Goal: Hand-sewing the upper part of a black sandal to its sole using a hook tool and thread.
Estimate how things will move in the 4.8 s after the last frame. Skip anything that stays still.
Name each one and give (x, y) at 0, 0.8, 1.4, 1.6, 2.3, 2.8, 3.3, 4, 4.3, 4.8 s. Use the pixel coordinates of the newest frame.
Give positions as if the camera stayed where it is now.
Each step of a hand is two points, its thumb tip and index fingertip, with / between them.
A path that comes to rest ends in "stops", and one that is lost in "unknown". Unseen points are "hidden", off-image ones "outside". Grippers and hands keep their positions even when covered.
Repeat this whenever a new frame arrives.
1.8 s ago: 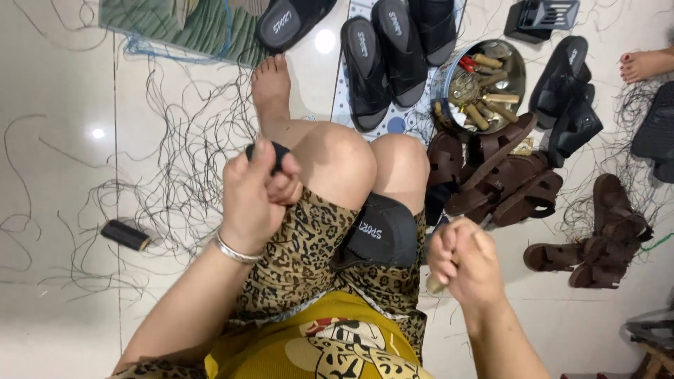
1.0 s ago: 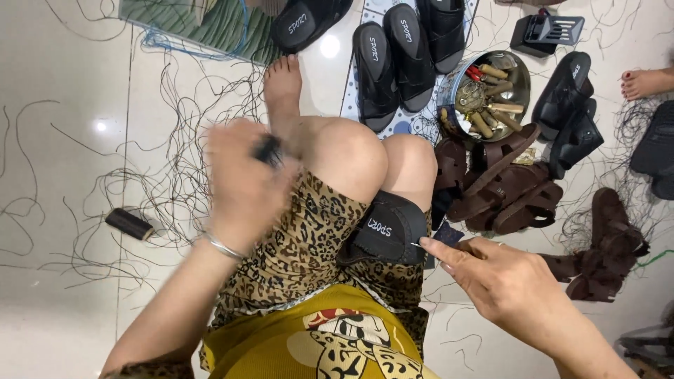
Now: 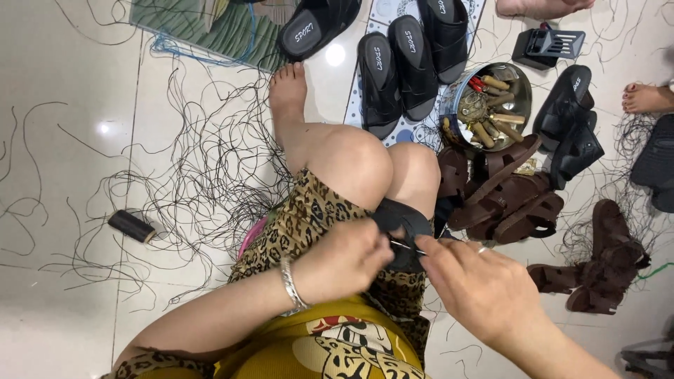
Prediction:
black SPORT sandal: (400, 232) (400, 232) (400, 232) (400, 232) (400, 232) (399, 216) (431, 283) (468, 246) (424, 208) (411, 222)
wooden-handled hook tool: (421, 252) (451, 282) (632, 235) (624, 235) (459, 267) (484, 284) (508, 299) (495, 292) (440, 263) (482, 285)
black sewing thread: (390, 244) (392, 244) (490, 238) (492, 244) (446, 208) (295, 183) (519, 287) (425, 285) (261, 192) hidden
left hand: (386, 250)/(385, 243) (382, 238)/(392, 221) (339, 252)/(333, 239) (331, 259)/(323, 271) (295, 179)/(314, 191) (197, 140)/(209, 150) (354, 231)/(347, 193) (419, 298)/(406, 297) (175, 203)/(167, 195) (370, 260)/(366, 204)
right hand: (435, 264)/(432, 237) (427, 285)/(411, 262) (617, 208)/(611, 211) (599, 215)/(611, 200) (463, 226)/(448, 251) (396, 238)/(421, 189) (523, 281)/(530, 221) (475, 272)/(523, 248) (419, 245)/(461, 222) (479, 276)/(495, 240)

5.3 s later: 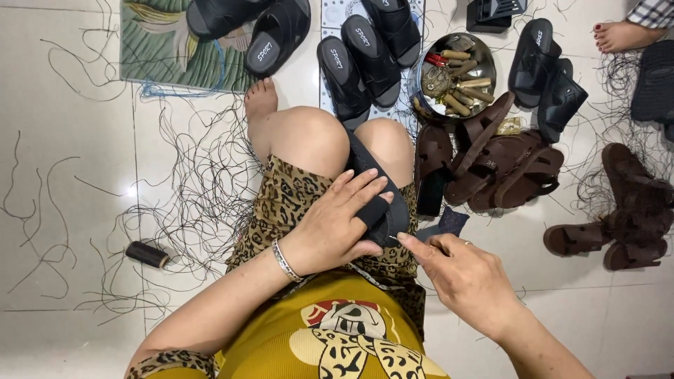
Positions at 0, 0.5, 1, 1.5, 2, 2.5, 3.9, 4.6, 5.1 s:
wooden-handled hook tool: (427, 246) (420, 240) (407, 234) (419, 235) (444, 269) (436, 268) (569, 252) (435, 263) (492, 246)
black sewing thread: hidden hidden (379, 231) (389, 231) (427, 246) (426, 243) (477, 236) (409, 228) (243, 204)
left hand: (378, 252)/(388, 194) (383, 252)/(393, 195) (370, 259)/(364, 255) (379, 243)/(372, 235) (385, 240)/(383, 215) (374, 219)/(360, 223) (329, 259)/(310, 262) (293, 187)/(314, 190) (151, 174)/(149, 178)
right hand: (427, 259)/(404, 234) (421, 251)/(410, 229) (418, 247)/(416, 228) (434, 256)/(416, 227) (440, 257)/(428, 254) (441, 249)/(433, 248) (553, 233)/(577, 212) (448, 224)/(441, 242) (489, 240)/(501, 193)

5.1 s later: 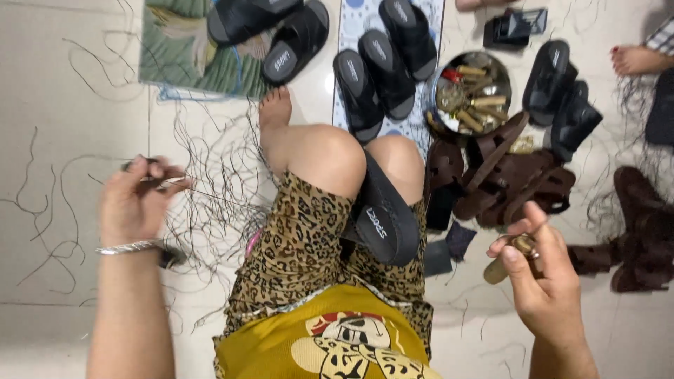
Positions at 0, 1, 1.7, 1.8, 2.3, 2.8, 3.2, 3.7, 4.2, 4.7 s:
wooden-handled hook tool: (505, 263) (418, 257) (418, 256) (425, 262) (461, 293) (630, 256) (446, 280) (446, 273) (445, 266) (450, 267)
black sewing thread: (253, 205) hidden (394, 254) (426, 254) (428, 283) (495, 250) (419, 259) (423, 254) (285, 220) (328, 232)
left hand: (162, 175)/(161, 179) (392, 265)/(393, 217) (381, 265)/(372, 264) (381, 254)/(379, 246) (367, 241)/(377, 222) (337, 271)/(309, 286) (247, 180)/(278, 173) (383, 251)/(367, 223) (218, 181)/(202, 177) (397, 270)/(388, 223)
right hand: (502, 256)/(518, 209) (427, 264)/(423, 245) (439, 270)/(424, 242) (484, 287)/(458, 246) (443, 294)/(429, 300) (607, 225)/(614, 225) (421, 279)/(414, 269) (469, 256)/(460, 275) (447, 280)/(422, 251) (457, 282)/(427, 249)

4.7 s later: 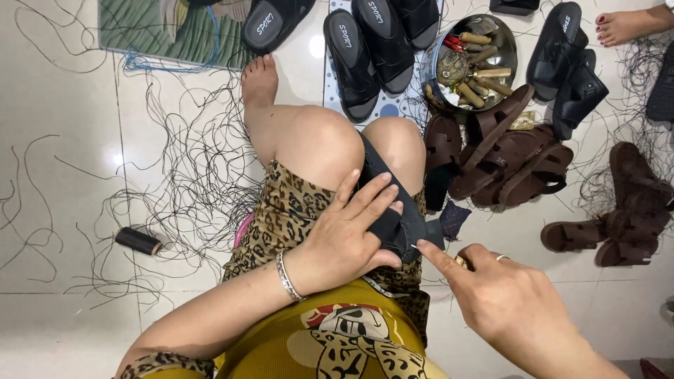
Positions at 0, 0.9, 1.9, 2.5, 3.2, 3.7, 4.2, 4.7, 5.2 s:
black SPORT sandal: (392, 200) (389, 205) (389, 205) (389, 205) (389, 205) (373, 163) (384, 177) (377, 176) (374, 175)
wooden-handled hook tool: (455, 260) (528, 287) (600, 236) (473, 270) hidden hidden (461, 236) (428, 271) (435, 273)
black sewing thread: (326, 217) (452, 260) (497, 226) (446, 267) (316, 162) (311, 190) (307, 212) hidden hidden
left hand: (399, 262)/(392, 212) (372, 236)/(374, 226) (342, 253)/(335, 248) (212, 147)/(247, 172) (240, 183)/(249, 201) (374, 250)/(375, 219) (267, 192)/(249, 205) (380, 275)/(384, 208) (382, 265)/(391, 207)
right hand: (461, 276)/(432, 240) (527, 295)/(528, 262) (577, 212)/(577, 216) (454, 264)/(440, 278) (418, 188)/(424, 164) (407, 194)/(420, 169) (460, 212)/(482, 170) (428, 281)/(403, 256) (436, 287)/(410, 252)

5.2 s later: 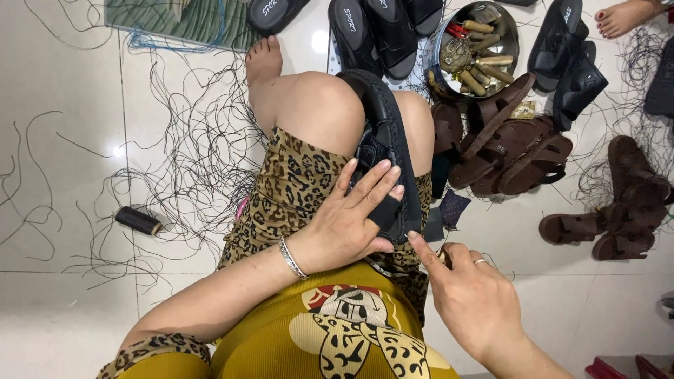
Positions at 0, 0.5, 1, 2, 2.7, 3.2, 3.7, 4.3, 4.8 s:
wooden-handled hook tool: (442, 256) (417, 244) (412, 238) (437, 280) (609, 244) (447, 265) (465, 269) (433, 250) (425, 244)
black sewing thread: hidden hidden (387, 231) (424, 249) (489, 241) (421, 247) (413, 249) (337, 212) (362, 226)
left hand: (389, 248)/(399, 187) (385, 252)/(384, 214) (374, 236)/(370, 234) (363, 220)/(357, 217) (334, 259)/(295, 267) (203, 112)/(244, 125) (381, 237)/(378, 215) (297, 180)/(272, 144) (386, 252)/(392, 194)
right hand: (443, 271)/(417, 235) (419, 245)/(419, 231) (426, 248)/(416, 231) (438, 264)/(429, 268) (592, 222)/(600, 219) (427, 264)/(415, 272) (450, 255)/(444, 273) (425, 263)/(411, 234) (434, 258)/(415, 232)

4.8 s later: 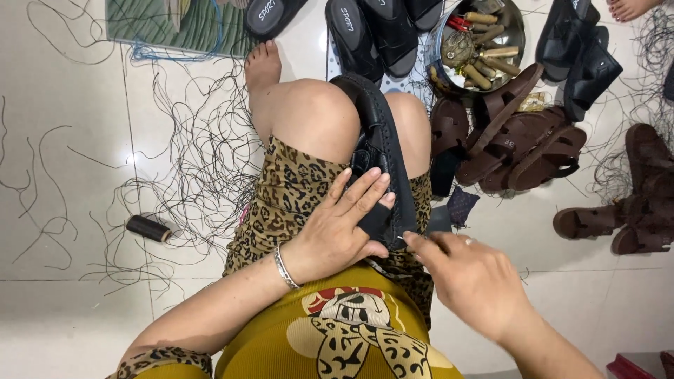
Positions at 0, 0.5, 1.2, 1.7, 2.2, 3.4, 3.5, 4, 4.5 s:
wooden-handled hook tool: (427, 244) (411, 245) (478, 259) (456, 258) (422, 271) (446, 264) (472, 270) (439, 252) (449, 245)
black sewing thread: (359, 229) (385, 244) (425, 238) (421, 246) (383, 248) (421, 238) (418, 255) (294, 206) (316, 213)
left hand: (387, 253)/(390, 194) (379, 269)/(371, 269) (363, 224)/(380, 189) (366, 221)/(372, 193) (368, 249)/(378, 235) (330, 197)/(339, 215) (392, 263)/(379, 265) (219, 164)/(198, 155) (388, 254)/(386, 188)
right hand: (436, 258)/(416, 232) (418, 253)/(419, 225) (458, 267)/(451, 238) (437, 251)/(429, 242) (397, 268)/(386, 254) (455, 230)/(443, 249) (451, 261)/(438, 266) (440, 264)/(412, 240) (452, 262)/(419, 232)

